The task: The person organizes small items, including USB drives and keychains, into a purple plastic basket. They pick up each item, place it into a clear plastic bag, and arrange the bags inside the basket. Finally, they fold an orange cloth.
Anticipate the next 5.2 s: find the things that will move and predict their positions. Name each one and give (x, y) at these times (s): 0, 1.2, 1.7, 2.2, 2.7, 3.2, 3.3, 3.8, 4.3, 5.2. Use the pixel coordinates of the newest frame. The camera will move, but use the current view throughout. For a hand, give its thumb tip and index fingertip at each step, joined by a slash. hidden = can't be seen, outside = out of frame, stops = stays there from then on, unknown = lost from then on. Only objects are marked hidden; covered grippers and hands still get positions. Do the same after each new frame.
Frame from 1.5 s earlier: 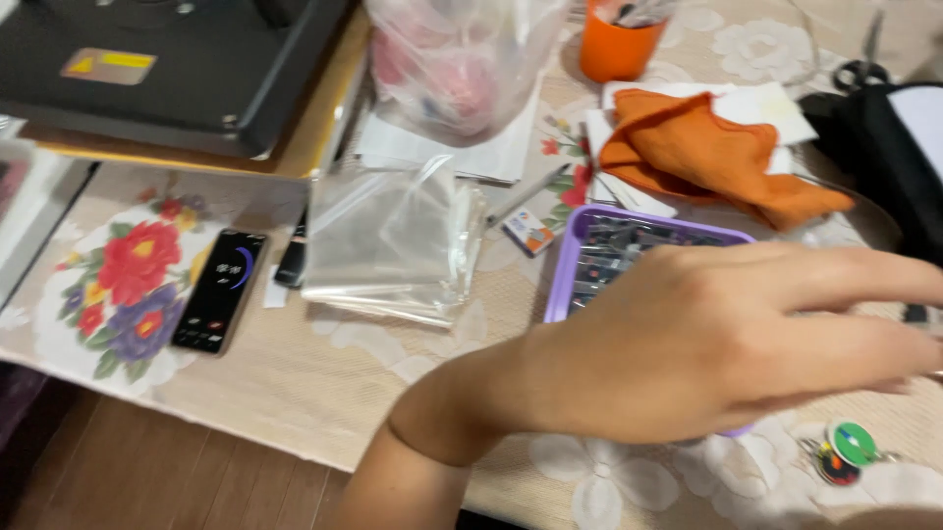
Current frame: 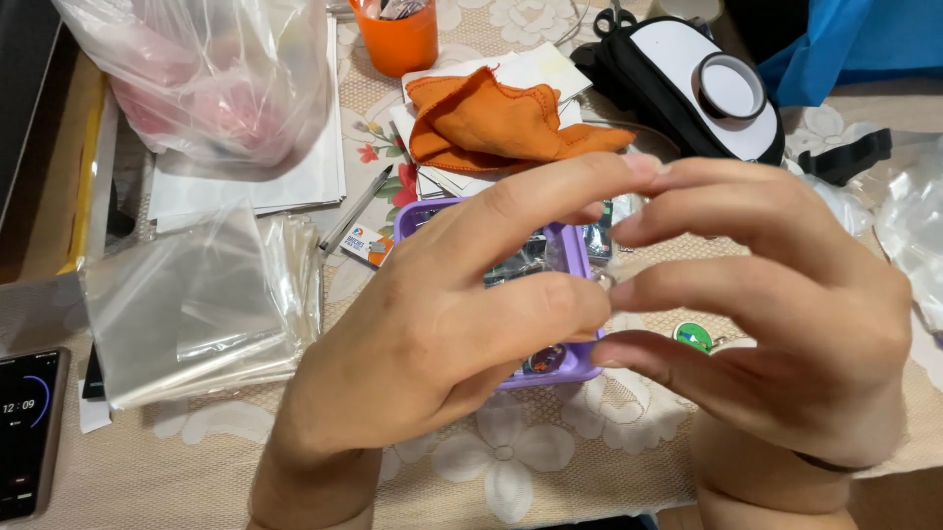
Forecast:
small clear bag with dark round keychain: (604, 277) (622, 236) (638, 287) (626, 254) (604, 261) (560, 232) (549, 218) (550, 208) (552, 222) hidden
clear packet of dark printed cards: (597, 233) (597, 233) (597, 233) (597, 233) (597, 233) (597, 233) (597, 233) (617, 235) hidden hidden
left hand: (583, 316)/(603, 304) (567, 301)/(584, 173) (596, 306)/(614, 261) (632, 253)/(648, 230) (589, 210)/(585, 235) (566, 182)/(604, 172) (575, 186)/(592, 158) (560, 179)/(590, 168) (601, 260)/(626, 200) (640, 360)/(622, 308)
right hand: (597, 353)/(620, 301) (706, 228)/(781, 215) (703, 228)/(809, 223) (677, 223)/(757, 203) (658, 174)/(725, 150) (604, 198)/(612, 181) (598, 209)/(611, 179) (607, 203)/(616, 195) (671, 233)/(688, 203) (699, 291)/(671, 280)

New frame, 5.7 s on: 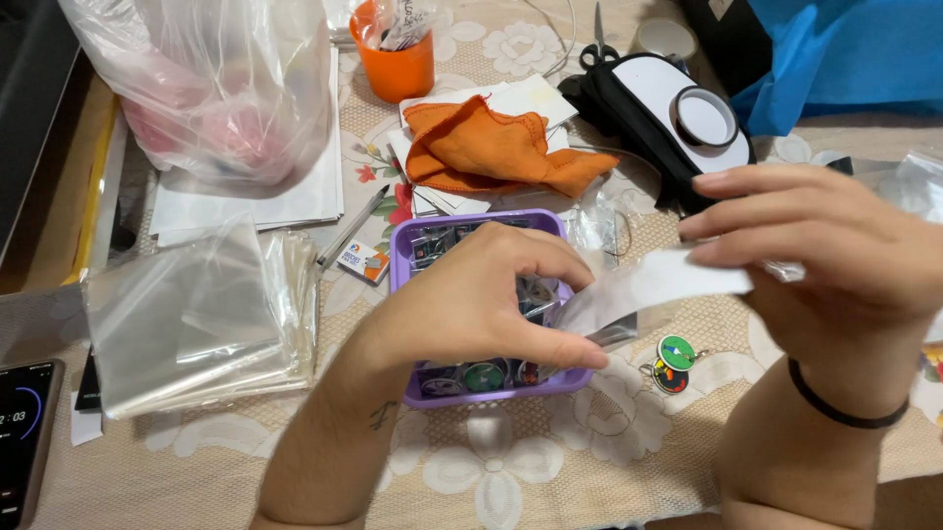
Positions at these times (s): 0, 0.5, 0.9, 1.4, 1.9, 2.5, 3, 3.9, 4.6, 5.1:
small clear bag with dark round keychain: hidden hidden hidden hidden (492, 160) (505, 168) (516, 176) (585, 233) (581, 232) (583, 243)
clear packet of dark printed cards: (598, 312) (604, 284) (602, 242) (616, 263) (616, 204) (614, 255) stops
dark printed card with white back: (666, 280) (761, 236) (612, 336) (599, 337) (615, 234) (574, 256) (589, 206) (709, 223) (714, 227) (696, 241)
left hand: (603, 362)/(594, 315) (586, 323)/(592, 284) (584, 301)/(602, 205) (592, 317)/(623, 214) (496, 171)/(508, 122) (573, 265)/(570, 226) (541, 208)/(541, 203) (576, 249)/(597, 210) (571, 242)/(589, 201) (582, 254)/(603, 212)
right hand: (720, 253)/(712, 250) (788, 238)/(802, 219) (641, 310)/(639, 303) (634, 296)/(620, 289) (636, 235)/(633, 235) (592, 245)/(615, 252) (573, 232)/(586, 221) (746, 232)/(779, 232) (748, 236)/(785, 239) (717, 249)/(749, 243)

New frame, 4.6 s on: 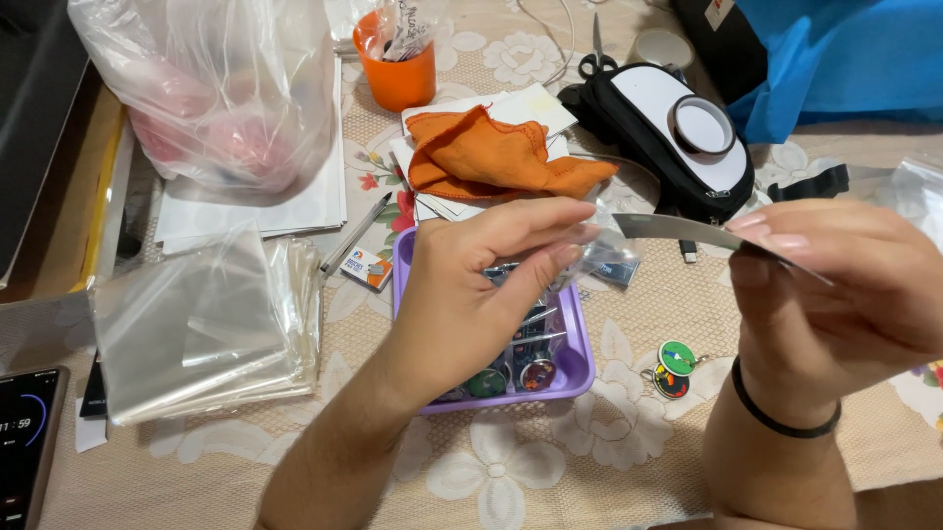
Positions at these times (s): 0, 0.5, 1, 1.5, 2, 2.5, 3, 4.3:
small clear bag with dark round keychain: (584, 240) (585, 251) (579, 255) (582, 256) (581, 263) (570, 263) stops
dark printed card with white back: (713, 236) (696, 249) (683, 247) (668, 253) (614, 256) (623, 240) (624, 253) (582, 259)
left hand: (573, 250)/(591, 211) (584, 262)/(605, 221) (578, 262)/(605, 223) (578, 261)/(607, 224) (580, 271)/(617, 225) (579, 285)/(565, 292) (577, 291)/(605, 258) (556, 282)/(585, 264)
right hand: (746, 244)/(782, 247) (716, 257)/(747, 251) (701, 253)/(735, 253) (695, 256)/(717, 244) (622, 270)/(648, 242) (662, 249)/(666, 246) (666, 279)/(666, 262) (628, 258)/(622, 255)

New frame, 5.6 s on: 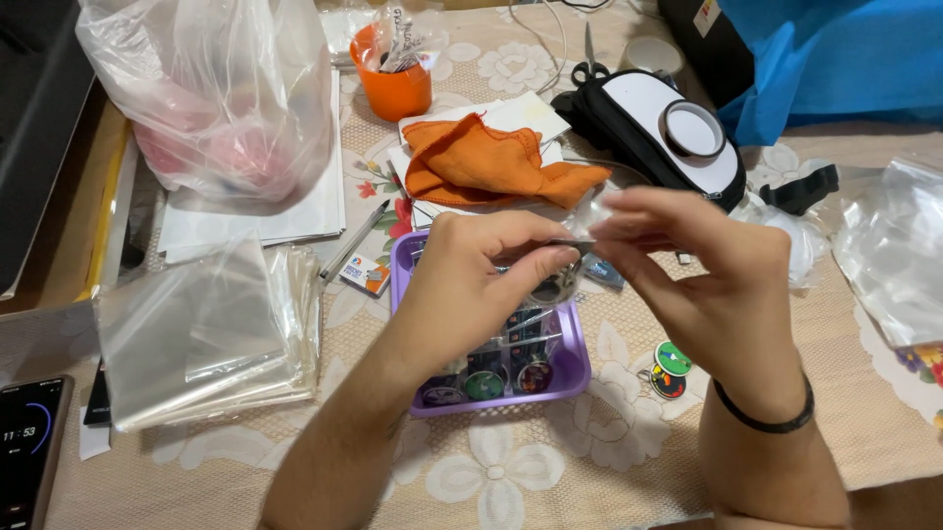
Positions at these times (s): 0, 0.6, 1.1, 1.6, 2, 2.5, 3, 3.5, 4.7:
small clear bag with dark round keychain: (557, 268) (564, 252) (558, 241) (515, 321) (487, 371) (485, 369) (494, 380) stops
dark printed card with white back: (572, 244) (570, 243) (555, 247) (519, 317) (486, 356) (485, 351) hidden hidden hidden
small clear plastic bag: hidden hidden hidden hidden hidden hidden hidden (614, 197) (590, 311)
left hand: (573, 253)/(580, 249) (564, 226)/(565, 226) (554, 221)/(549, 223) (514, 323)/(500, 323) (482, 372)/(474, 373) (476, 367)/(466, 363) (488, 385)/(483, 354) (493, 399)/(492, 371) (597, 297)/(612, 278)
right hand: (596, 247)/(611, 201) (597, 233)/(632, 243) (571, 241)/(579, 227) (521, 326)/(529, 316) (504, 372)/(499, 364) (549, 316)/(544, 304) (625, 233)/(635, 218) (604, 220)/(613, 211) (691, 329)/(693, 310)

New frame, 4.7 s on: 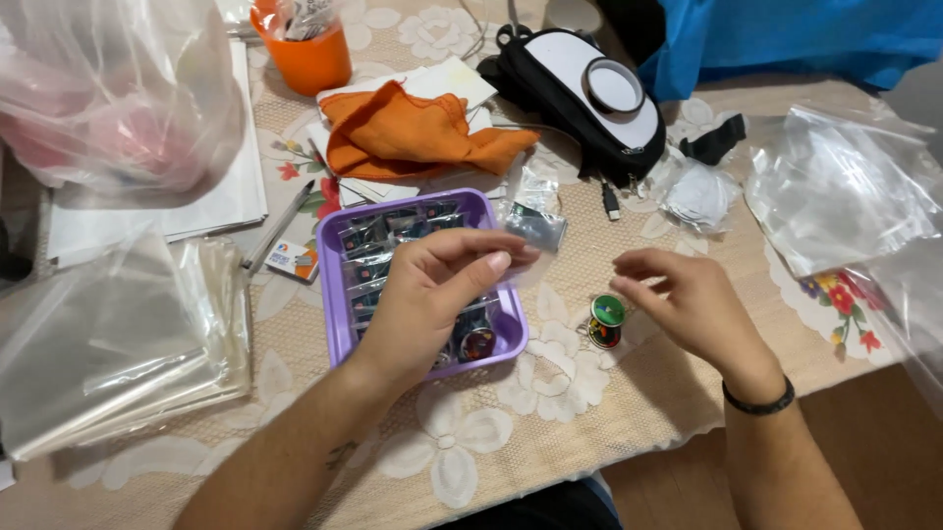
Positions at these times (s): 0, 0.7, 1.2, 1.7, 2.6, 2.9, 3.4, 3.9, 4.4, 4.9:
round green keychain: (607, 309) (618, 289) (574, 208) (570, 270) (494, 270) (494, 273) (487, 308) (491, 310) (467, 305) (449, 289)
small clear plastic bag: (508, 272) (493, 278) (480, 275) (490, 277) (488, 285) (491, 291) (474, 324) (476, 329) (461, 320) (451, 303)
left hand: (512, 258)/(526, 238) (487, 254)/(501, 245) (467, 266)/(491, 255) (486, 282)/(490, 263) (496, 283)/(504, 265) (501, 283)/(516, 254) (505, 285)/(517, 253) (509, 284)/(520, 249) (493, 267)/(504, 232) (471, 250)/(470, 228)
right hand: (616, 282)/(616, 264) (623, 296)/(646, 303) (600, 223)/(634, 168) (616, 272)/(635, 247) (538, 295)/(551, 267) (534, 281)/(542, 274) (510, 272)/(529, 254) (505, 251)/(522, 240) (492, 269)/(496, 238) (496, 276)/(512, 209)

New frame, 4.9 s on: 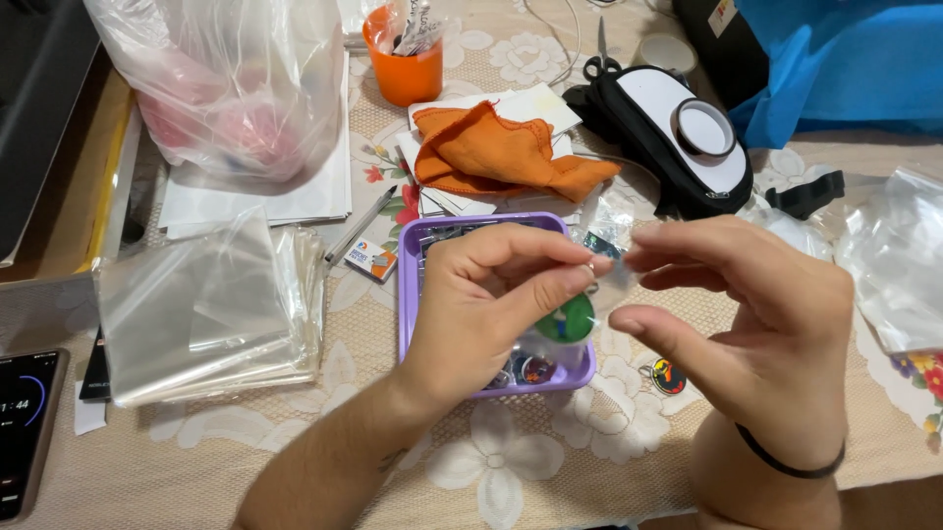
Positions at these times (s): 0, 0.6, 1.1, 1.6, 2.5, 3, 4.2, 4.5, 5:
clear packet of dark printed cards: (603, 240) (603, 240) (603, 240) (603, 240) (603, 240) (635, 245) (595, 349) (564, 372) (565, 386)
round green keychain: (564, 317) (581, 306) (583, 320) (578, 338) (529, 273) (521, 270) hidden hidden hidden
small clear plastic bag: (561, 330) (591, 283) (591, 295) (593, 310) (543, 224) (532, 217) hidden hidden hidden
left hand: (590, 281)/(591, 259) (618, 324)/(616, 231) (587, 279)/(603, 259) (594, 310)/(639, 315) (572, 273)/(595, 248) (571, 271)/(585, 235) (575, 391)/(595, 299) (563, 418)/(554, 355) (552, 435)/(539, 379)
right hand: (612, 311)/(639, 247) (624, 279)/(651, 271) (627, 228)/(643, 224) (618, 243)/(624, 255) (576, 246)/(579, 221) (604, 233)/(611, 229) (669, 327)/(649, 321) (651, 366)/(587, 354) (616, 385)/(578, 365)

